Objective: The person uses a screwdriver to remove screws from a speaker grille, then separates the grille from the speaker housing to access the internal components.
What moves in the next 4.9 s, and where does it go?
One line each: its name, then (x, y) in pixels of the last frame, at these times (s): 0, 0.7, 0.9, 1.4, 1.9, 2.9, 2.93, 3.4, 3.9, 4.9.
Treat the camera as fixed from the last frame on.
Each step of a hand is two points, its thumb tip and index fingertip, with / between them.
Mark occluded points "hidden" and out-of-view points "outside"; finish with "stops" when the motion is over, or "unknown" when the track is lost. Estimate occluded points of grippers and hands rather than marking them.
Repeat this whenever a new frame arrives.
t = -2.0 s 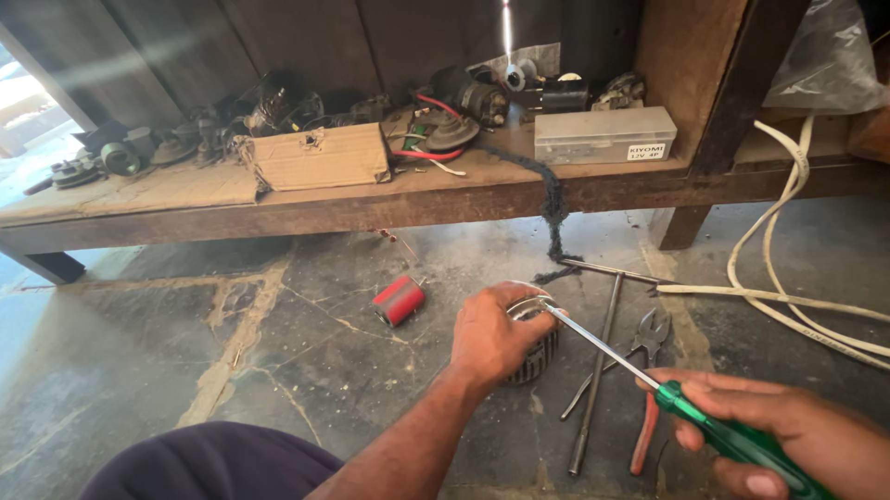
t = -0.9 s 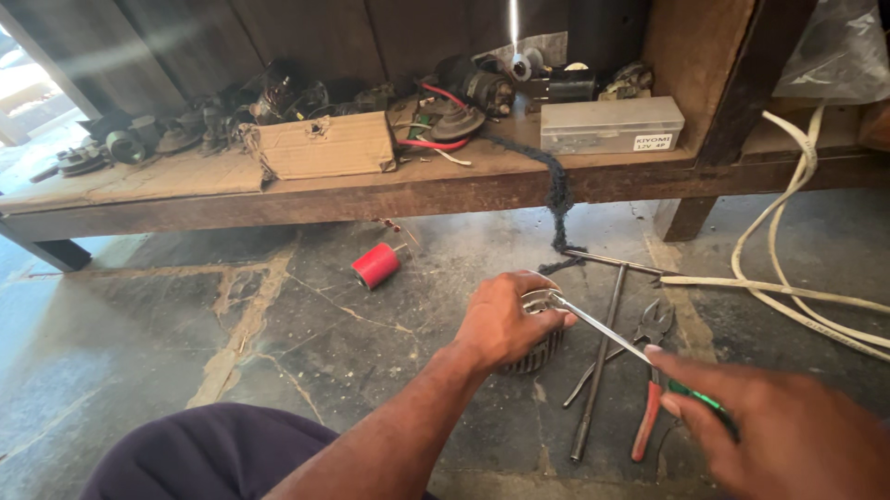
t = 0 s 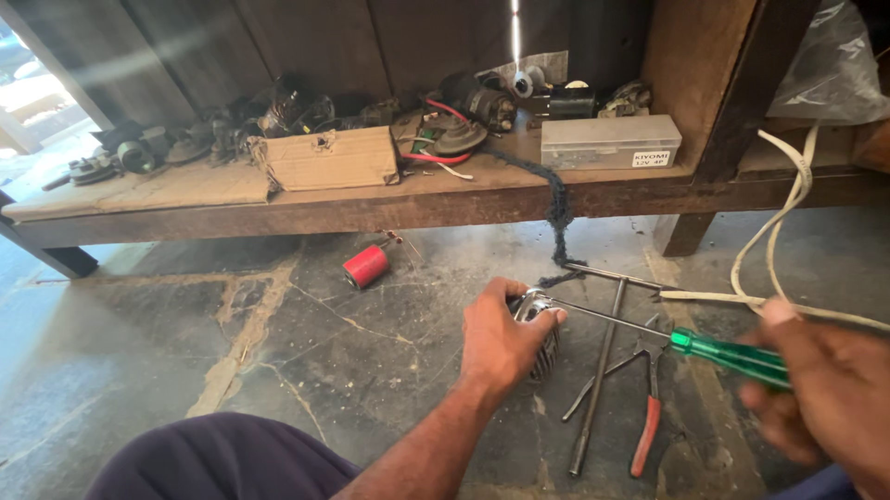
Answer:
green-handled screwdriver: (674, 340) (668, 331) (681, 329) (687, 313) (690, 330) (685, 335) (687, 335) (692, 347) (683, 362) (618, 337)
round horn speaker with chrome grille: (534, 336) (531, 333) (533, 341) (528, 344) (531, 346) (534, 349) (534, 349) (535, 352) (538, 353) (539, 361)
left hand: (561, 316)/(526, 299) (545, 307)/(518, 298) (518, 293)/(528, 300) (523, 297)/(531, 303) (523, 295)/(532, 300) (524, 302)/(533, 305) (524, 303)/(534, 305) (529, 308)/(542, 307) (530, 305)/(538, 308) (535, 293)/(533, 299)
right hand: (753, 334)/(756, 328) (737, 331)/(741, 335) (777, 312)/(757, 340) (741, 316)/(745, 303) (761, 309)/(765, 334) (622, 340)/(649, 327) (616, 337)/(642, 324) (615, 341)/(634, 328) (603, 355)/(610, 327) (550, 319)/(564, 320)

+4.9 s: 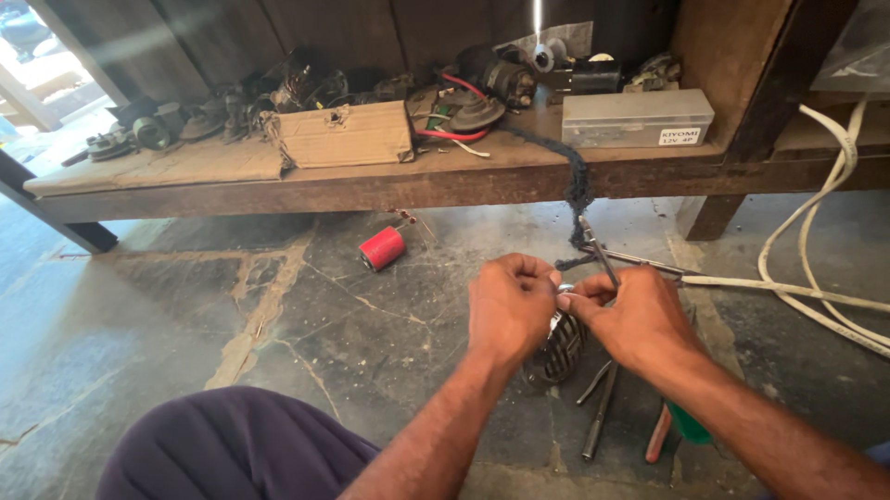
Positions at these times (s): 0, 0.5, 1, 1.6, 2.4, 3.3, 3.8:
green-handled screwdriver: (636, 322) (642, 316) (643, 314) (649, 312) (720, 286) (698, 299) (696, 435)
round horn speaker with chrome grille: (552, 344) (566, 338) (568, 341) (568, 341) (561, 337) stops
left hand: (551, 276)/(548, 282) (566, 287)/(560, 285) (566, 288)/(562, 289) (563, 284)/(559, 281) (457, 301)/(463, 297) (566, 352)/(520, 315) (559, 348)/(529, 324)
right hand: (565, 303)/(580, 304) (579, 297)/(593, 303) (574, 291)/(595, 303) (584, 287)/(597, 292) (706, 222)/(680, 257) (693, 319)/(700, 292) (698, 449)/(683, 421)

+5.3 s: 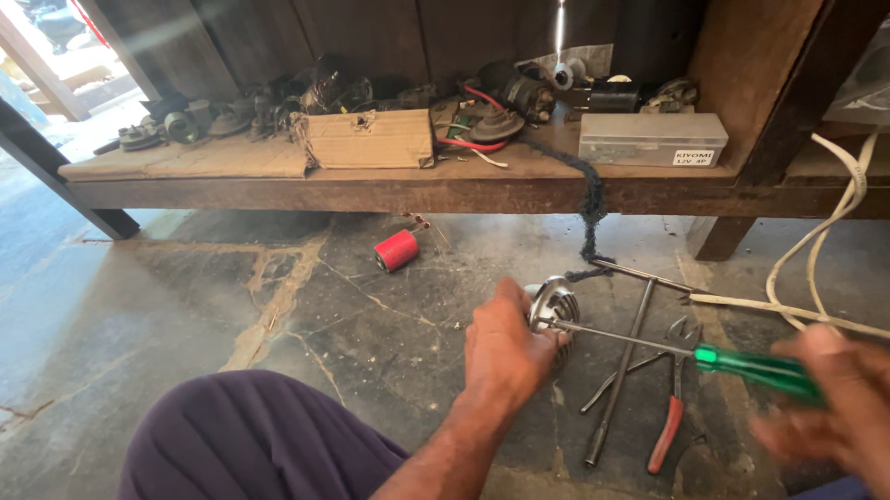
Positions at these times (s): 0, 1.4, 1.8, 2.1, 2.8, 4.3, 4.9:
green-handled screwdriver: (698, 356) (710, 337) (707, 337) (708, 339) (705, 336) (724, 314) (663, 365)
left hand: (564, 333)/(527, 308) (533, 322)/(536, 310) (535, 321)/(541, 308) (536, 322)/(541, 310) (539, 327)/(541, 315) (474, 273)/(459, 277) (570, 338)/(551, 301)
right hand: (795, 357)/(804, 356) (656, 349)/(670, 336) (647, 343)/(658, 334) (631, 347)/(650, 336) (629, 341)/(649, 347) (698, 269)/(711, 266) (667, 318)/(668, 327)

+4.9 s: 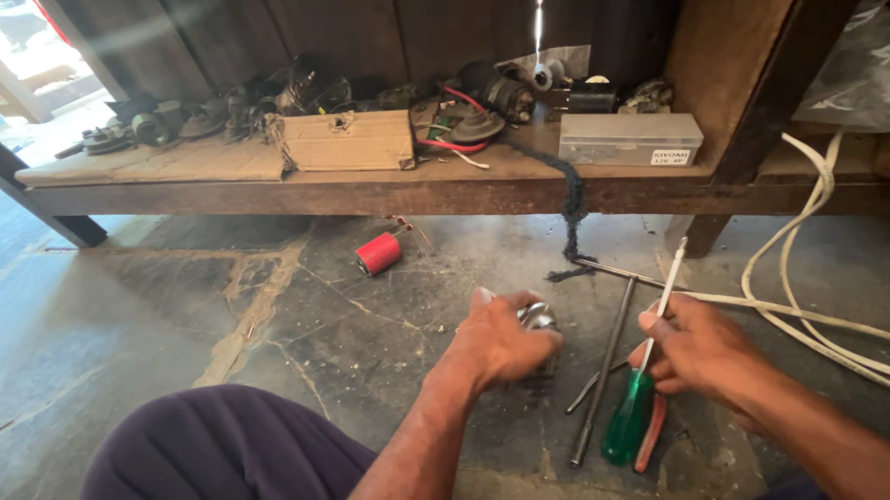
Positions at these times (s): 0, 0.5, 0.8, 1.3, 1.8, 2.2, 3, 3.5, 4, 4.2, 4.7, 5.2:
green-handled screwdriver: (645, 361) (743, 329) (764, 311) (669, 403) (678, 387) (672, 396) (680, 393) (679, 389) (677, 362) (678, 387) (683, 361) (674, 351)
round horn speaker with chrome grille: (531, 340) (519, 367) (522, 369) (529, 364) (532, 367) (529, 368) (536, 369) (535, 367) (533, 363) (534, 363) (533, 361) (521, 370)
left hand: (554, 338)/(535, 301) (540, 324)/(524, 327) (548, 327)/(522, 321) (553, 337)/(527, 326) (561, 348)/(528, 316) (560, 347)/(526, 318) (569, 346)/(536, 319) (567, 346)/(535, 324) (560, 336)/(522, 311) (557, 339)/(527, 318) (559, 337)/(522, 312) (523, 317)/(516, 321)
right hand: (648, 315)/(649, 324) (761, 285)/(754, 272) (742, 293)/(743, 272) (693, 426)/(680, 386) (701, 411)/(689, 380) (680, 423)/(665, 366) (685, 398)/(666, 384) (686, 395)/(673, 377) (703, 372)/(694, 357) (683, 370)/(668, 389) (708, 376)/(705, 331) (758, 335)/(759, 344)

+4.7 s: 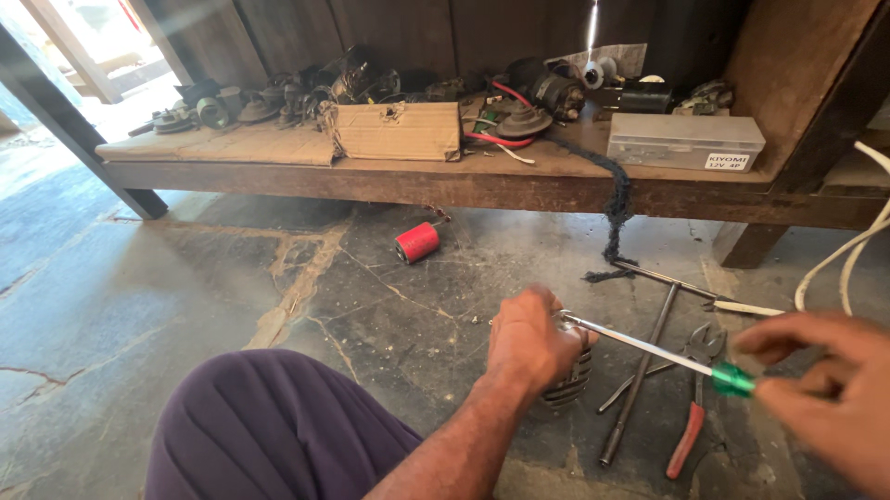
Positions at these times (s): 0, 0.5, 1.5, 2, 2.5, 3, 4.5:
green-handled screwdriver: (722, 375) (713, 364) (731, 365) (730, 368) (731, 363) (737, 350) (738, 354)
left hand: (592, 338)/(556, 310) (557, 316)/(549, 319) stops
right hand: (749, 392)/(749, 345) (808, 354)/(808, 364) (816, 373)/(827, 349) (828, 359)/(832, 355) (817, 363)/(814, 345) (810, 354)/(803, 342) (815, 364)/(824, 342)

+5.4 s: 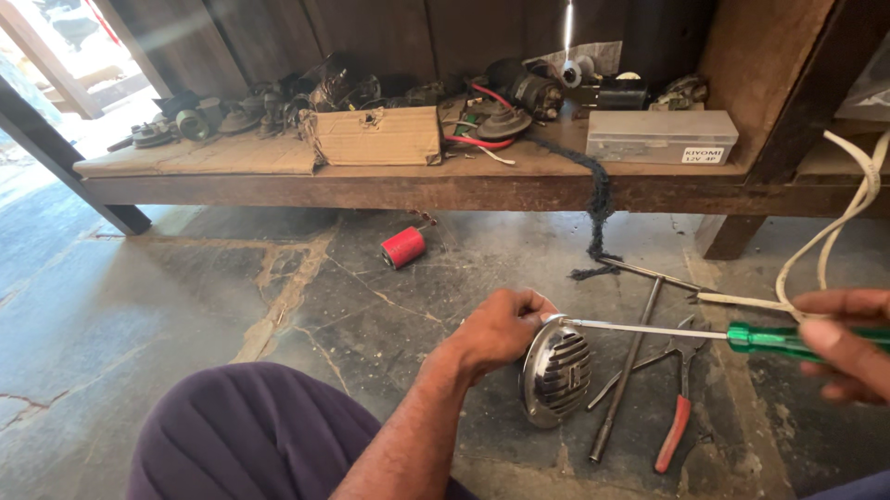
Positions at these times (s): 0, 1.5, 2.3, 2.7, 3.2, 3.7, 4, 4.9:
green-handled screwdriver: (734, 336) hidden (692, 343) (696, 351) stops
round horn speaker with chrome grille: (553, 369) (530, 366) (532, 375) stops
left hand: (549, 315)/(554, 324) (482, 314)/(483, 313) (571, 363)/(545, 333) (588, 354)/(546, 326) (588, 352)/(541, 318) (582, 377)/(551, 328) stops

